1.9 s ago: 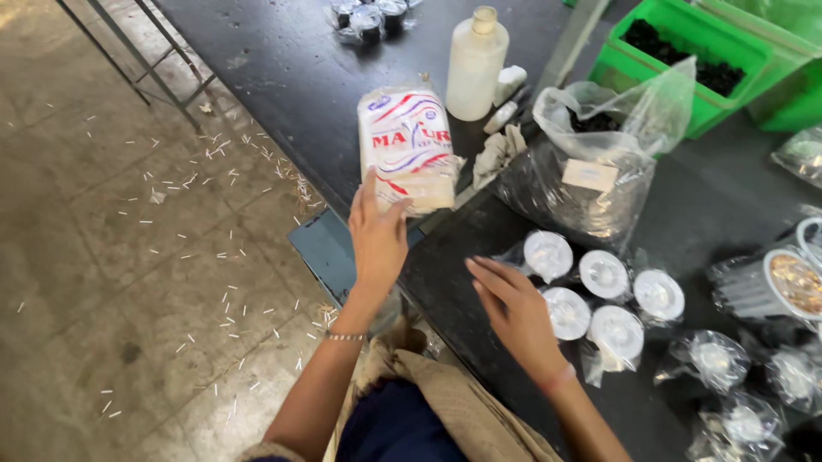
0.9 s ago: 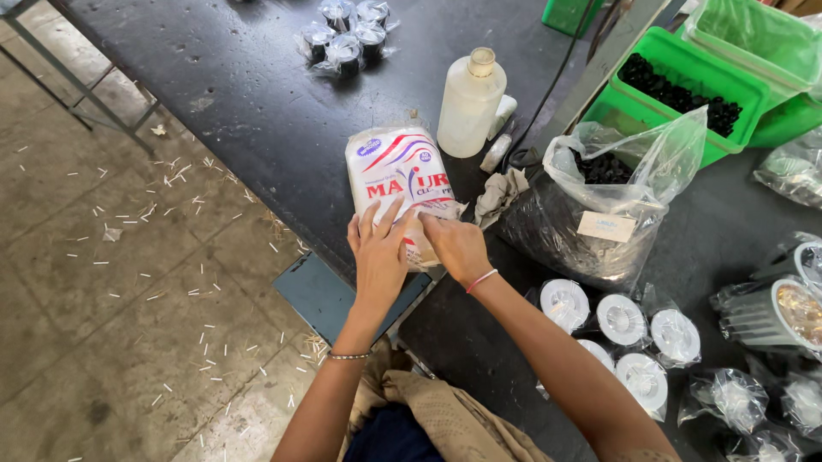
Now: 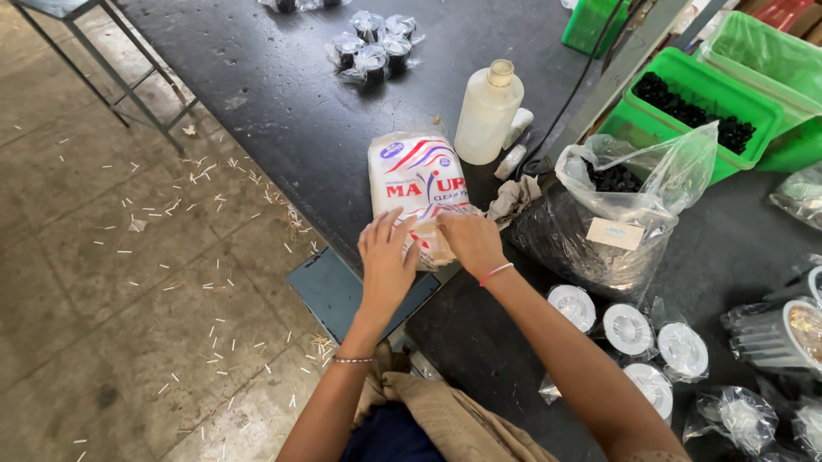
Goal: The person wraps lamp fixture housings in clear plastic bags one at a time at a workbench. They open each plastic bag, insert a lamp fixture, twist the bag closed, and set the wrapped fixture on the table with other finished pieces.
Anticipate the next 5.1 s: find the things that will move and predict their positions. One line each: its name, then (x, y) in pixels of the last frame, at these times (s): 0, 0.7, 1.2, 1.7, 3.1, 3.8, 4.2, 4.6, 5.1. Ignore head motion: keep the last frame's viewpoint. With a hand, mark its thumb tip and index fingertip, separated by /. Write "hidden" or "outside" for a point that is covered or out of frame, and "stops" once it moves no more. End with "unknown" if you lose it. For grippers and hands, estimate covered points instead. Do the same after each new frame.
clear plastic bag: hidden hidden (512, 296) (723, 441) outside outside outside outside outside
left hand: (418, 243)/(412, 212) (418, 267)/(412, 239) (519, 291)/(507, 243) (705, 372)/(708, 362) outside outside outside outside outside
right hand: (433, 223)/(435, 218) (461, 257)/(456, 243) (566, 292)/(573, 285) (784, 456)/(782, 452) outside outside outside outside outside

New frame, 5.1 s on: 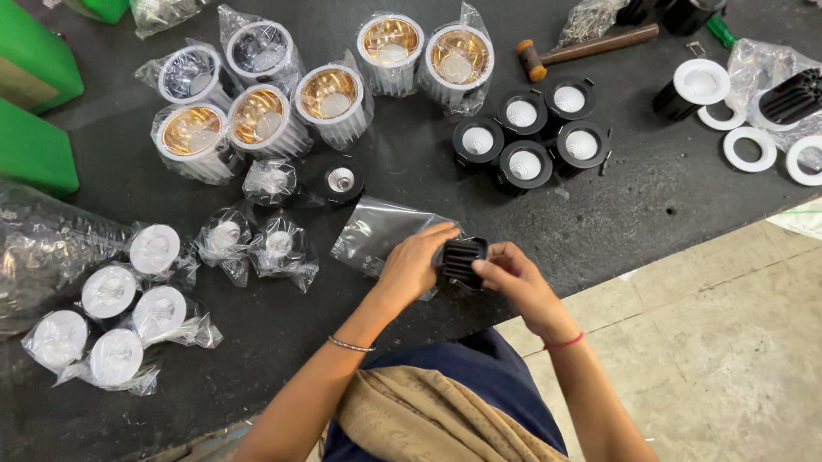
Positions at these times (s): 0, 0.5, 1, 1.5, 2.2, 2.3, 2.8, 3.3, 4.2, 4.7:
clear plastic bag: (388, 239) (376, 245) (388, 235) (389, 225) (398, 227) (398, 228) (388, 222) (393, 226) (425, 223) (378, 237)
small black lamp fixture: (462, 262) (449, 260) (439, 248) (402, 234) (391, 238) (391, 238) (397, 225) (408, 232) (398, 204) (373, 240)
left hand: (430, 265)/(453, 228) (426, 270)/(447, 224) (443, 271)/(456, 232) (438, 289)/(457, 247) (380, 278)/(360, 241) (387, 273)/(364, 247) (394, 248)/(409, 258) (402, 266)/(410, 283) (409, 215)/(384, 187) (345, 244)/(359, 231)
right hand: (482, 265)/(480, 258) (447, 280)/(458, 266) (448, 273)/(448, 258) (420, 287)/(412, 238) (449, 288)/(413, 263) (447, 280)/(418, 264) (397, 249)/(409, 229) (387, 239)/(404, 233) (477, 244)/(471, 239) (427, 230)/(416, 215)

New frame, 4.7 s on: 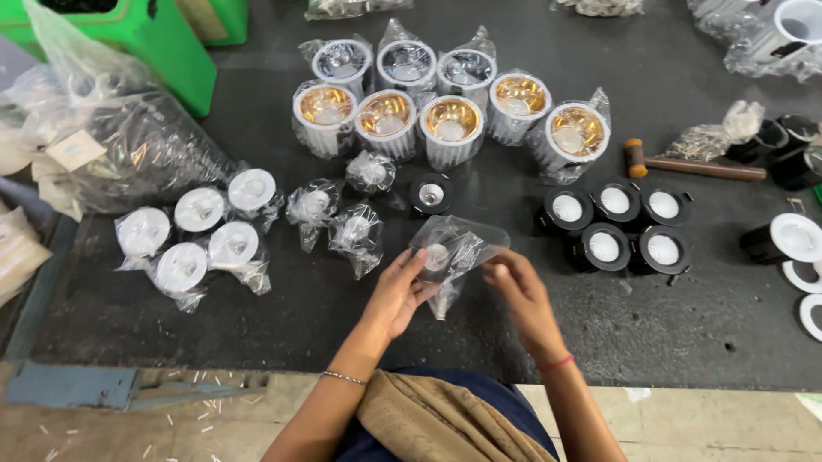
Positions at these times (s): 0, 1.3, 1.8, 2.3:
clear plastic bag: (452, 257) (438, 271) stops
left hand: (424, 251)/(435, 244) (427, 247)/(434, 227) (448, 247)/(440, 233) (439, 243)/(427, 242)
right hand: (499, 269)/(492, 251) (455, 241)/(447, 224) (435, 236)/(448, 223) (465, 263)/(462, 253)

